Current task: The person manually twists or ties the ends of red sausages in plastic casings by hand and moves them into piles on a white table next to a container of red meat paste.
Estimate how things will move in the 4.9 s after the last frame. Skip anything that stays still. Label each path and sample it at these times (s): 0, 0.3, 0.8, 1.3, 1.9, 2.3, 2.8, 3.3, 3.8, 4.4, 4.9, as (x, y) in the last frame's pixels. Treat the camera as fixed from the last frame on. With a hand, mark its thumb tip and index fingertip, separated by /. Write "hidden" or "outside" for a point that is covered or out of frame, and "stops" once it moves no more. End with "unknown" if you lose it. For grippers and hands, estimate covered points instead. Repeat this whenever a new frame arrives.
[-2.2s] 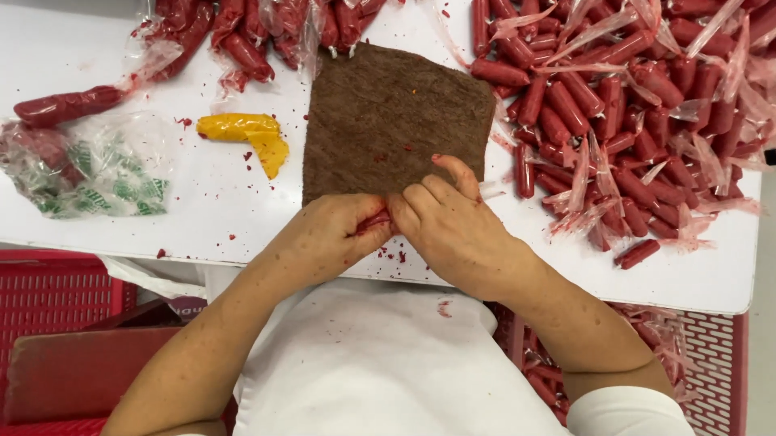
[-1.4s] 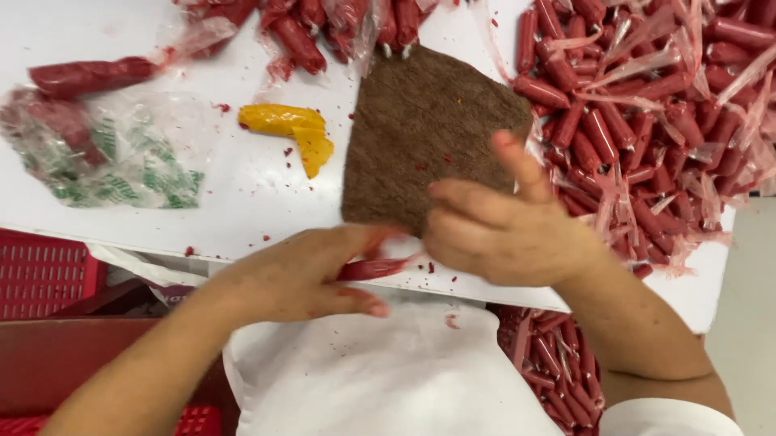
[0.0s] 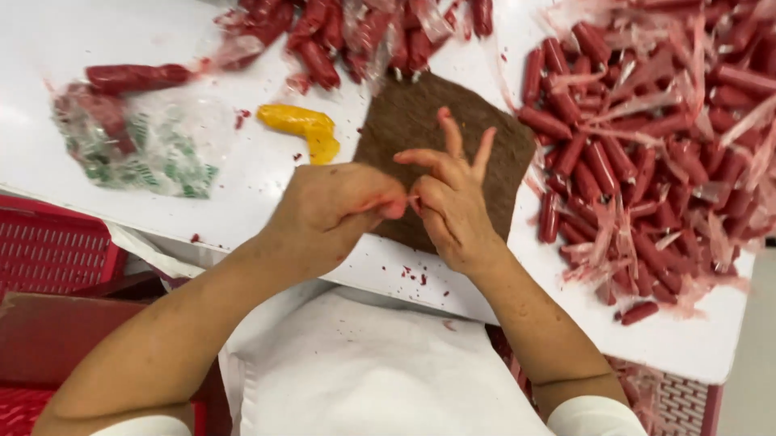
red sausage in plastic casing: (393, 207) (418, 216) (434, 289) (452, 184) (453, 218) (447, 186) (449, 235) hidden hidden hidden hidden
red sausage in plastic casing: hidden hidden hidden hidden hidden hidden hidden hidden hidden (443, 187) (439, 212)
left hand: (389, 204)/(397, 209) (383, 257)/(398, 263) (435, 260)/(443, 260) (457, 217)/(458, 223) (467, 239)/(443, 218) (447, 204)/(438, 168) (471, 160)/(461, 174) (399, 6)/outside outside (448, 182)/(449, 155) (469, 160)/(473, 180)
right hand: (420, 195)/(413, 207) (394, 258)/(389, 243) (474, 277)/(474, 276) (481, 209)/(474, 218) (475, 217)/(462, 217) (440, 196)/(458, 183) (447, 197)/(441, 200) (587, 157)/(608, 117) (449, 212)/(438, 185) (521, 137)/(491, 144) (434, 214)/(418, 220)

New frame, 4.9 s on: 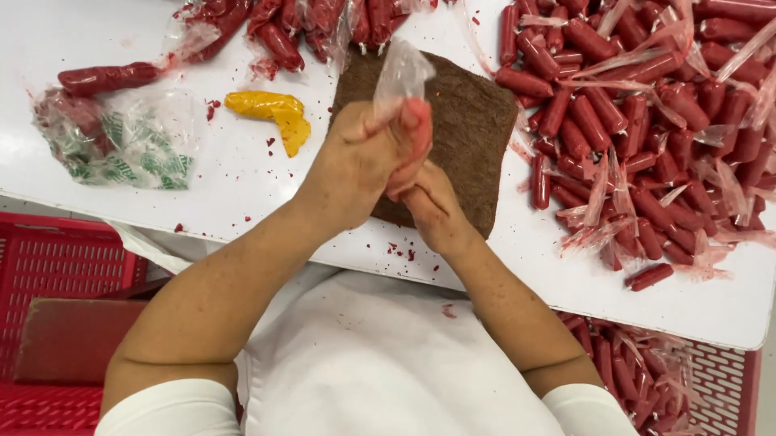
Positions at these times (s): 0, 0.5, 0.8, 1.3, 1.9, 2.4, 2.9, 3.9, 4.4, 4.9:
red sausage in plastic casing: (401, 179) (394, 179) (407, 290) (399, 153) (407, 204) (403, 184) (409, 188) (421, 197) (580, 56) (580, 56)
left hand: (411, 116)/(419, 136) (376, 238)/(381, 254) (397, 284)/(392, 288) (423, 190)/(431, 202) (419, 231)/(409, 178) (420, 216)/(408, 187) (394, 172)/(393, 169) (430, 116)/(431, 125) outside (310, 4)/outside
right hand: (406, 186)/(391, 194) (377, 233)/(367, 225) (439, 303)/(430, 306) (431, 162)/(430, 161) (408, 201)/(404, 202) (409, 174)/(412, 166) (395, 176)/(401, 168) (450, 139)/(430, 162) (489, 144)/(469, 124) (408, 134)/(387, 108)

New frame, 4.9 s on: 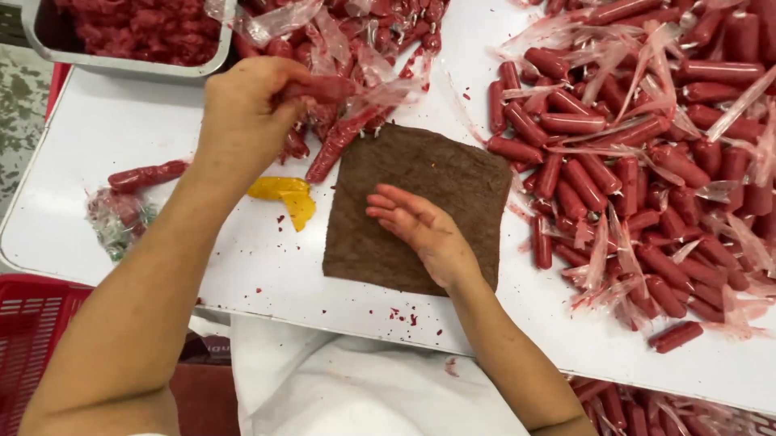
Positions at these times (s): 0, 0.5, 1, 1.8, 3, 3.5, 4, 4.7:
red sausage in plastic casing: (313, 88) (371, 244) (375, 276) (340, 269) (287, 321) (139, 381) (234, 319) (348, 244)
left hand: (311, 110)/(319, 91) (396, 248)/(384, 199) (393, 285)/(371, 285) (351, 276)/(343, 200) (293, 369)/(314, 324) (145, 400)/(210, 379) unknown
right hand: (401, 211)/(383, 185) (435, 179)/(405, 192) (417, 275)/(390, 248) (348, 258)/(349, 250) (344, 296)/(344, 284) (324, 332)/(266, 316) outside (361, 261)/(351, 252)

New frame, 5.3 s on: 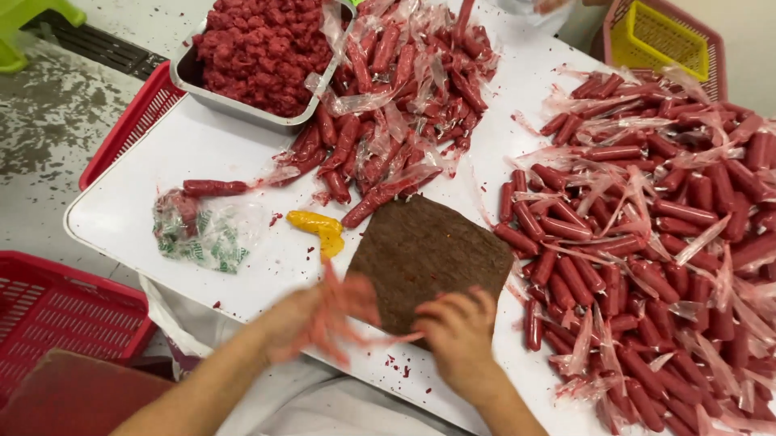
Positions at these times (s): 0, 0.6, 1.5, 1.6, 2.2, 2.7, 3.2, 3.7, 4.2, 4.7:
red sausage in plastic casing: (399, 307) (408, 340) (412, 320) (411, 320) (416, 337) (425, 330) (434, 324) hidden hidden hidden
red sausage in plastic casing: (367, 206) (367, 206) (367, 206) (367, 206) (367, 206) (367, 206) (367, 206) (367, 206) (385, 197) (401, 252)
left hand: (338, 289)/(371, 284) (419, 345)/(421, 347) (421, 338)/(407, 312) (422, 332)/(405, 311) (428, 331)/(420, 315) (406, 302)/(408, 305) (430, 311)/(437, 303) (427, 306)/(432, 302) (385, 215)/(374, 202) (425, 274)/(424, 220)
right hand: (425, 332)/(416, 328) (446, 342)/(452, 348) (420, 331)/(411, 319) (419, 332)/(411, 316) (422, 305)/(421, 297) (409, 305)/(411, 295) (433, 304)/(418, 294) (422, 319)/(409, 321) (486, 236)/(504, 209) (424, 236)/(414, 231)

